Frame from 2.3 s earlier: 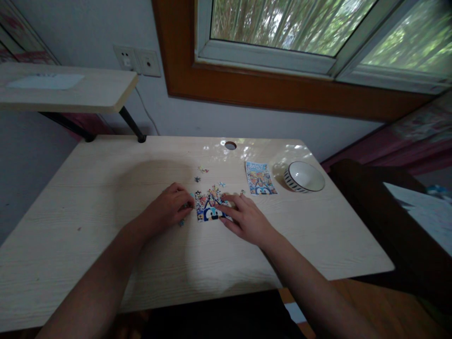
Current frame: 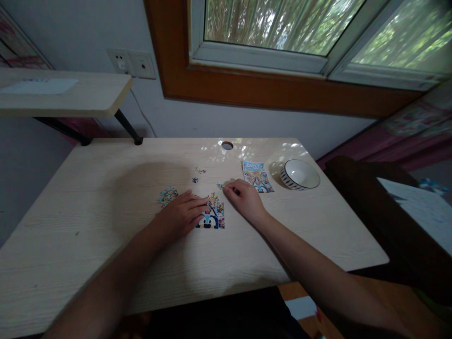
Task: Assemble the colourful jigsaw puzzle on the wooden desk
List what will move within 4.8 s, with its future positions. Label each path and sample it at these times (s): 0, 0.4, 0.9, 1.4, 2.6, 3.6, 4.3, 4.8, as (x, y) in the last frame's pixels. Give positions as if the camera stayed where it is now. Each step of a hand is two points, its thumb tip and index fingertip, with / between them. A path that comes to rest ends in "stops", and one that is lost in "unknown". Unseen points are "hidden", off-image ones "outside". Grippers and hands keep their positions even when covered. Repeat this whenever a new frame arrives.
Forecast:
small dark multicoloured jigsaw piece: (195, 180) (195, 180) (195, 180) (196, 181) (200, 183) (203, 185) (230, 194) (221, 195)
right hand: (226, 188)/(224, 191) (224, 183)/(221, 184) (222, 185)/(220, 184) (195, 184)/(196, 179) (199, 187)/(198, 181) (205, 186)/(200, 184) (232, 193)/(230, 194) (223, 193)/(222, 193)

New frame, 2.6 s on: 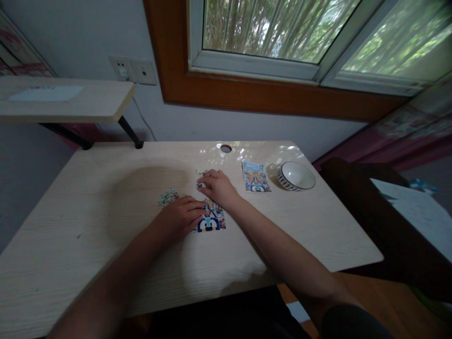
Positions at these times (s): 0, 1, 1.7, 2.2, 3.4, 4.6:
small dark multicoloured jigsaw piece: (200, 186) (203, 187) (229, 196) (221, 197) stops
right hand: (199, 189)/(197, 183) (204, 188)/(200, 186) (231, 195)/(230, 196) (222, 195)/(221, 194) (221, 200)/(217, 194) (220, 201)/(217, 196)

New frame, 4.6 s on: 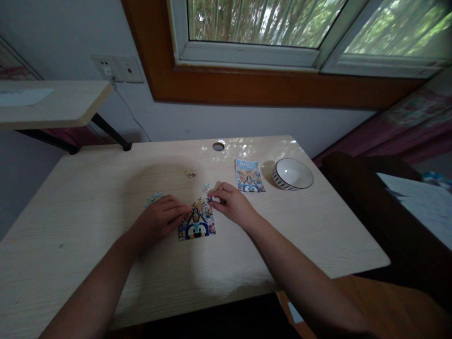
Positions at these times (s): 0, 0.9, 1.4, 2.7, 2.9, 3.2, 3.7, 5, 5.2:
left hand: (183, 217)/(192, 211) (180, 214)/(189, 209) (181, 214)/(189, 210) (196, 227)/(206, 220) stops

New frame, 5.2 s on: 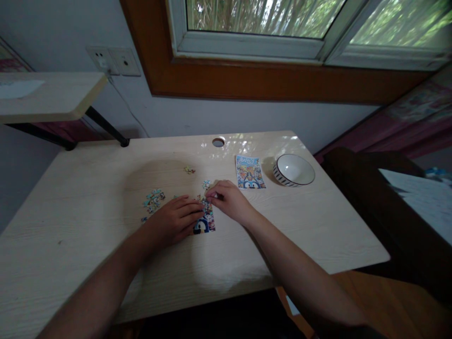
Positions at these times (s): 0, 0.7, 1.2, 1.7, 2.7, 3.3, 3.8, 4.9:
left hand: (196, 223)/(207, 215) (195, 223)/(207, 216) (194, 221)/(205, 215) (194, 221)/(207, 213) (196, 220)/(207, 213) (195, 220)/(207, 212) (196, 220)/(208, 212) (188, 218)/(200, 212)

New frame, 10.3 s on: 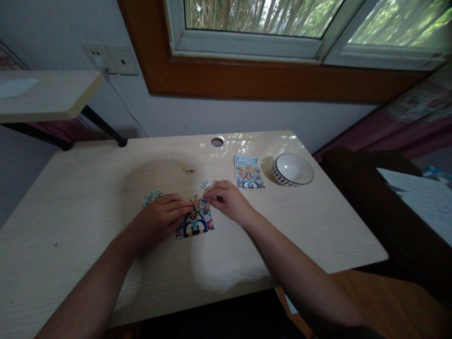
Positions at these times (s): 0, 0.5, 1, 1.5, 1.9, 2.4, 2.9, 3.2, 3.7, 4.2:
left hand: (183, 217)/(195, 211) (183, 217)/(195, 212) (178, 209)/(188, 203) (153, 185)/(158, 183) (133, 178)/(139, 175) (138, 180)/(144, 178) (143, 181)/(149, 181) (145, 182)/(150, 181) stops
right hand: (207, 199)/(203, 199) (207, 200)/(203, 199) (208, 197)/(203, 195) (208, 204)/(204, 199) (210, 196)/(205, 189) (210, 193)/(205, 187) (211, 192)/(205, 187) (211, 192)/(204, 183) (210, 192)/(204, 188) (210, 193)/(207, 189)

